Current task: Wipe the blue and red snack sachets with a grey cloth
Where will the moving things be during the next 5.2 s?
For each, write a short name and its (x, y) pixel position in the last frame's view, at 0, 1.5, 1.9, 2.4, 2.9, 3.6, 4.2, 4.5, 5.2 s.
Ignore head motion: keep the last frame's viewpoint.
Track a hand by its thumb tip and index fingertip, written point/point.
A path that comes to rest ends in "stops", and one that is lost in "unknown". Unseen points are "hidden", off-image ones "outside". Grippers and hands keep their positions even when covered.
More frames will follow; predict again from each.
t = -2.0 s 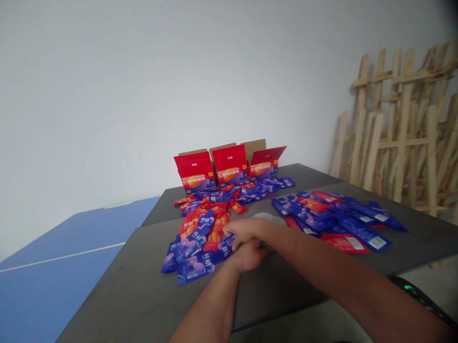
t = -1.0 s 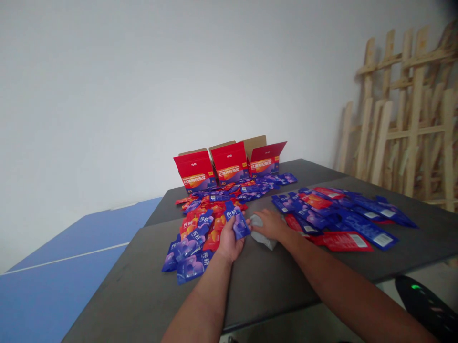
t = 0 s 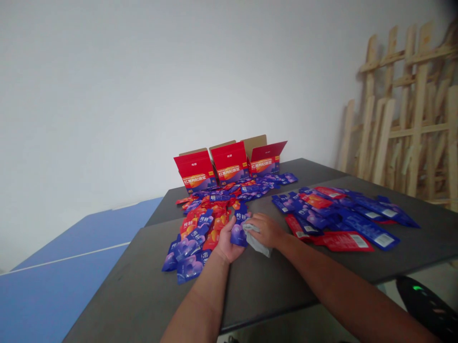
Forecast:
grey cloth: (257, 240) (261, 226) (247, 251) (252, 237) (248, 246) (258, 227) (255, 245) (257, 232) (248, 245)
blue snack sachet: (240, 228) (244, 231) (233, 224) (242, 234) (234, 226) (242, 230) (239, 229) (247, 235) (234, 229)
left hand: (237, 217)/(249, 217) (241, 220)/(248, 222) (230, 216)/(243, 220) (245, 222)/(248, 228) (232, 216)/(240, 219) (244, 220)/(249, 225) (237, 217)/(244, 215) (245, 221)/(249, 220) (230, 215)/(243, 219)
right hand: (248, 230)/(245, 227) (259, 210)/(258, 208) (239, 241)/(236, 238) (248, 221)/(246, 219) (242, 232)/(240, 228) (258, 208)/(258, 209) (245, 234)/(242, 232) (250, 220)/(249, 218) (242, 233)/(240, 230)

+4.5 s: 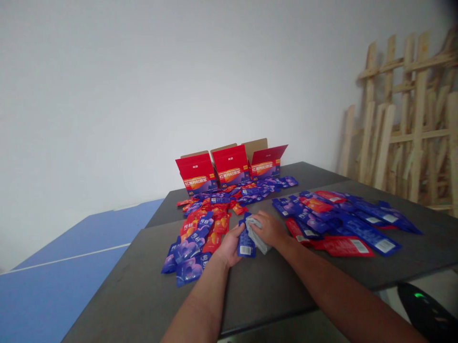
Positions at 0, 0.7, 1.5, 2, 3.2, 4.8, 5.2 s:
grey cloth: (257, 235) (246, 248) (254, 234) (247, 240) stops
blue snack sachet: (247, 238) (234, 231) (236, 230) (241, 243) (259, 209) (274, 216) (274, 216)
blue snack sachet: (192, 270) (192, 270) (192, 270) (192, 270) (192, 270) hidden (224, 229)
left hand: (246, 224)/(250, 223) (231, 217)/(243, 222) (236, 222)/(244, 220) (246, 223)/(249, 230) (238, 218)/(244, 224) (258, 232)/(254, 230) (243, 223)/(244, 219)
right hand: (251, 223)/(249, 221) (242, 236)/(240, 233) (255, 216)/(255, 215) (246, 225)/(244, 222) (262, 208)/(264, 210) unknown

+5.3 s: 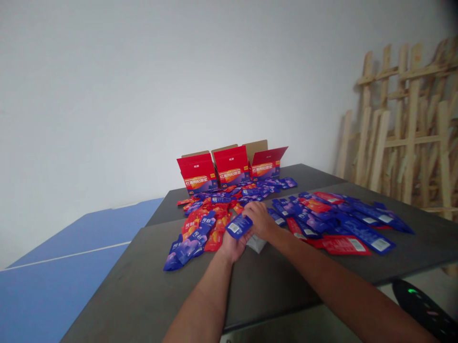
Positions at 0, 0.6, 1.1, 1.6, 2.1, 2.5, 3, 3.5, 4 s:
grey cloth: (257, 241) (259, 236) (257, 235) (252, 239) (259, 229) (253, 238) (258, 227) (254, 235) (262, 225)
blue snack sachet: (240, 225) (236, 218) (231, 221) (241, 227) (240, 225) (242, 229) (242, 227) (243, 235) (247, 229)
left hand: (241, 218)/(247, 218) (234, 226)/(241, 212) (224, 214)/(236, 216) (240, 217)/(251, 223) (236, 216)/(246, 220) (240, 218)/(251, 226) (240, 217)/(248, 225) (242, 217)/(251, 226) (244, 219)/(251, 228)
right hand: (246, 220)/(242, 219) (252, 218)/(250, 209) (248, 227)/(246, 224) (245, 228)/(242, 225) (252, 219)/(250, 215) (243, 228)/(241, 225) (251, 217)/(250, 214) (245, 222)/(244, 219) (256, 210)/(257, 210)

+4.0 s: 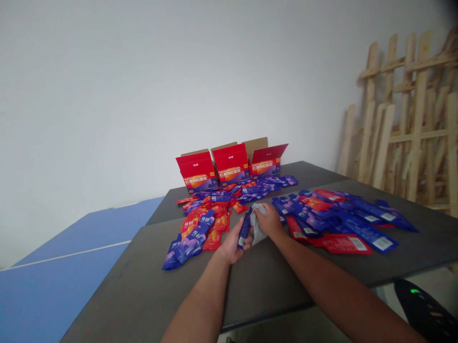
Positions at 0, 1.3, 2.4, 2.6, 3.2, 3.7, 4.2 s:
grey cloth: (258, 226) (261, 226) (257, 225) (256, 228) (251, 245) (257, 230) (253, 229)
blue snack sachet: (245, 229) (248, 233) (242, 228) (236, 225) (237, 224) (245, 232) (237, 227)
left hand: (243, 218)/(250, 227) (246, 225)/(255, 231) (236, 223)/(244, 221) (231, 220)/(240, 217) (237, 220)/(236, 213) (246, 225)/(248, 217) (233, 217)/(242, 217)
right hand: (255, 208)/(256, 209) (258, 207)/(258, 207) (256, 211)/(256, 213) (256, 211)/(256, 213) (243, 235)/(241, 233) (252, 217)/(252, 218) (251, 219)/(249, 216)

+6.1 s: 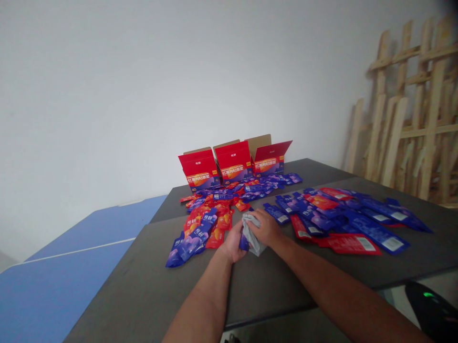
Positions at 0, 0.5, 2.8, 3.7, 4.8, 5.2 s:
grey cloth: (252, 236) (257, 241) (263, 235) (263, 235) (259, 236) (258, 243)
blue snack sachet: (244, 238) (239, 224) hidden hidden hidden hidden
red snack sachet: (243, 205) (243, 205) (241, 205) (243, 200) (232, 219) (240, 219)
left hand: (247, 219)/(256, 223) (232, 214)/(240, 212) (257, 231)/(256, 225) (251, 220)/(251, 222) (225, 213)/(235, 209) (239, 216)/(245, 212)
right hand: (248, 220)/(246, 218) (251, 217)/(248, 211) (245, 209)/(248, 206) (249, 205)/(249, 205) (252, 222)/(251, 220) (248, 233)/(246, 231)

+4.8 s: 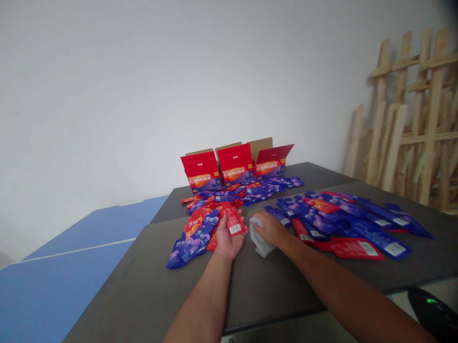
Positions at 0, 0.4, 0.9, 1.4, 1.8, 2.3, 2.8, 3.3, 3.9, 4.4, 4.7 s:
grey cloth: (260, 239) (259, 246) (264, 229) (254, 256) (257, 241) (265, 224) (249, 247) (264, 229) (258, 246) (262, 232) (268, 225)
red snack sachet: (234, 221) (242, 221) (250, 232) (240, 224) (247, 233) (245, 228) (244, 221) (247, 232) (237, 222) (250, 231) (250, 231)
left hand: (227, 215)/(236, 211) (241, 218)/(247, 214) (252, 226)/(254, 216) (236, 216)/(249, 219) (246, 221)/(257, 224) (240, 217)/(251, 218) (246, 220)/(253, 226) (246, 220)/(256, 226) (238, 216)/(241, 214) (251, 223)/(255, 218) (249, 223)/(253, 219)
right hand: (254, 225)/(252, 223) (250, 235)/(247, 233) (259, 216)/(258, 215) (246, 244)/(241, 240) (250, 228)/(247, 225) (262, 210)/(262, 208) (244, 234)/(240, 229) (261, 209)/(262, 209) (250, 233)/(247, 228) (257, 218)/(255, 217) (265, 206)/(265, 207)

